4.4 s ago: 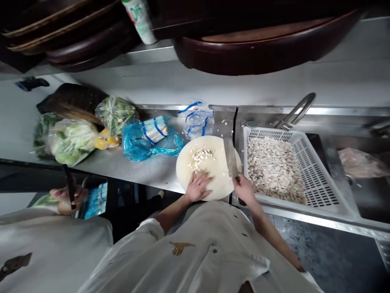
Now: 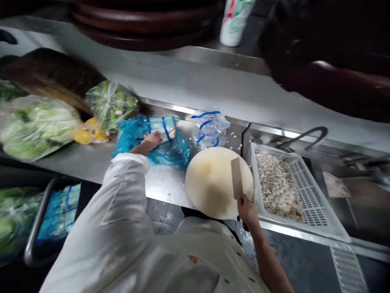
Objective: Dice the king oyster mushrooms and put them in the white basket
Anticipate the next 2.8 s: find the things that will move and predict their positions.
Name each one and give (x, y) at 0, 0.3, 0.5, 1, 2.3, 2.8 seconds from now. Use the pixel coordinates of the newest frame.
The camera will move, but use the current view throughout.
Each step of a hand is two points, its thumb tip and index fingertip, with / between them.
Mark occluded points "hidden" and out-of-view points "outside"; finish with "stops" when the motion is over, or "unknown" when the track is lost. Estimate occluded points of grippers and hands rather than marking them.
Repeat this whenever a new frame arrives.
steel cleaver with black handle: (237, 180) (235, 180) (237, 181) (213, 169) (175, 167) (173, 160)
clear blue-striped pack of mushrooms: (162, 129) (166, 137) (166, 152) (167, 159) (164, 159) (164, 157)
left hand: (164, 142)/(161, 144) (177, 130)/(169, 133) (165, 145)/(161, 143) (162, 154)/(162, 154) (170, 156)/(164, 145) (167, 156)/(163, 146)
right hand: (239, 198)/(239, 200) (236, 197)/(234, 196) (241, 197)/(237, 198) (217, 186)/(223, 188) (175, 172)/(179, 170) (173, 172)/(176, 170)

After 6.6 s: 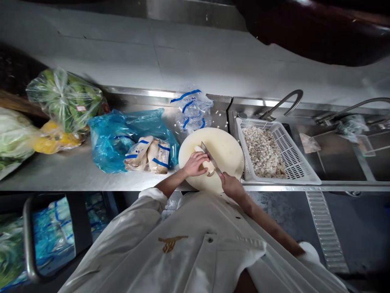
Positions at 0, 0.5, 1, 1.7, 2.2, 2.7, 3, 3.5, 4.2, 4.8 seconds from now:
steel cleaver with black handle: (211, 159) (212, 163) (208, 157) (203, 153) (206, 157) (207, 156) (207, 158) (209, 163) (204, 156) (232, 158)
left hand: (207, 171)/(208, 162) (207, 171)/(209, 163) (207, 171)/(208, 163) (207, 170)/(208, 163) (206, 170)/(207, 165) (206, 170)/(207, 164) (206, 170)/(207, 164) (205, 170)/(207, 165) (205, 169)/(205, 163) (202, 163)/(215, 151)
right hand: (220, 176)/(221, 179) (224, 183)/(226, 184) (214, 172)/(216, 174) (215, 173)/(214, 175) (214, 173)/(214, 173) (216, 178)/(214, 176) (218, 176)/(215, 170) (220, 180)/(220, 182) (213, 173)/(211, 175) (239, 174)/(237, 173)

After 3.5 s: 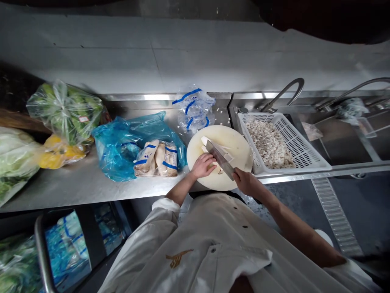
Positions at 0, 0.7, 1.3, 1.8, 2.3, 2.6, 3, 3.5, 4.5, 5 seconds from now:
steel cleaver with black handle: (220, 160) (213, 153) (241, 152) (242, 150) (241, 151) (240, 152) (240, 150) (230, 149) (222, 147) (220, 147)
king oyster mushroom: (214, 157) (215, 157) (220, 157) (217, 159) (221, 162) (223, 162) (220, 162) stops
left hand: (216, 167)/(217, 161) (215, 165)/(215, 160) (211, 160)/(223, 147) (206, 166)/(215, 158) (210, 168)/(223, 161) (213, 167)/(224, 160) (212, 172)/(225, 165) (225, 161)/(226, 154) (224, 161)/(225, 157) (224, 161)/(225, 158)
right hand: (233, 174)/(233, 177) (224, 169)/(222, 171) (250, 167)/(247, 167) (251, 166)/(248, 166) (251, 166)/(247, 165) (250, 166)/(248, 166) (250, 167)/(247, 166) (244, 163)/(243, 165) (233, 159)/(233, 161) (232, 159)/(231, 162)

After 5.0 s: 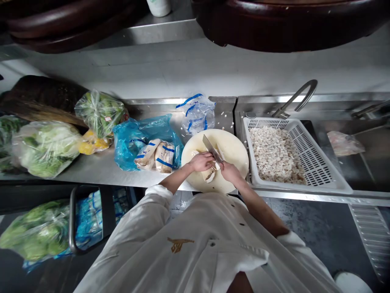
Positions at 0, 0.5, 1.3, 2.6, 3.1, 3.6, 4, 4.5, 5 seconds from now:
steel cleaver with black handle: (212, 151) (212, 160) (210, 160) (205, 156) (201, 154) (202, 156) (201, 156) (204, 160) (212, 160)
king oyster mushroom: (209, 166) (209, 162) (209, 160) (209, 159) (208, 159) (208, 159) (207, 158) (210, 159) (211, 157)
left hand: (214, 164)/(217, 162) (206, 181)/(205, 167) (217, 175)/(212, 161) (209, 173)/(209, 165) (207, 173)/(208, 165) (205, 172)/(206, 166) stops
right hand: (222, 164)/(223, 166) (223, 175)/(224, 178) (222, 173)/(221, 174) (216, 171)/(218, 173) (212, 169)/(215, 172) (212, 170)/(215, 174) (211, 172)/(214, 175) (214, 175)/(216, 179) (222, 173)/(224, 177)

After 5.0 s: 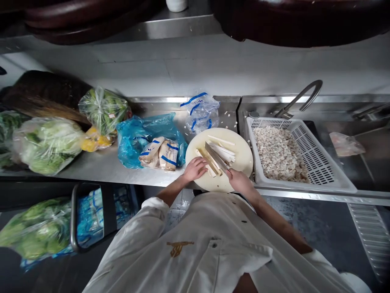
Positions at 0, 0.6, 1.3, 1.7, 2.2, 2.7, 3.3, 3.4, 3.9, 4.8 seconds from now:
steel cleaver with black handle: (217, 158) (210, 162) (218, 149) (247, 159) (253, 165) (251, 151) (234, 153) (238, 150) (229, 148) (222, 148)
king oyster mushroom: (216, 155) (216, 155) (213, 157) (219, 158) (223, 159) (225, 153) (220, 157) (219, 155) (218, 156) (216, 157)
left hand: (207, 170)/(210, 164) (207, 170)/(209, 165) (208, 161)/(209, 159) (219, 149)/(220, 150) (230, 162)/(232, 150) (231, 164)/(226, 144) (230, 165)/(220, 145) (228, 166)/(219, 146) (225, 164)/(218, 147) (221, 166)/(214, 149)
right hand: (227, 171)/(229, 176) (220, 176)/(222, 180) (226, 165)/(227, 174) (247, 171)/(247, 180) (254, 179)/(250, 180) (254, 167)/(253, 172) (244, 169)/(243, 170) (246, 168)/(246, 170) (241, 165)/(240, 167) (233, 164)/(234, 166)

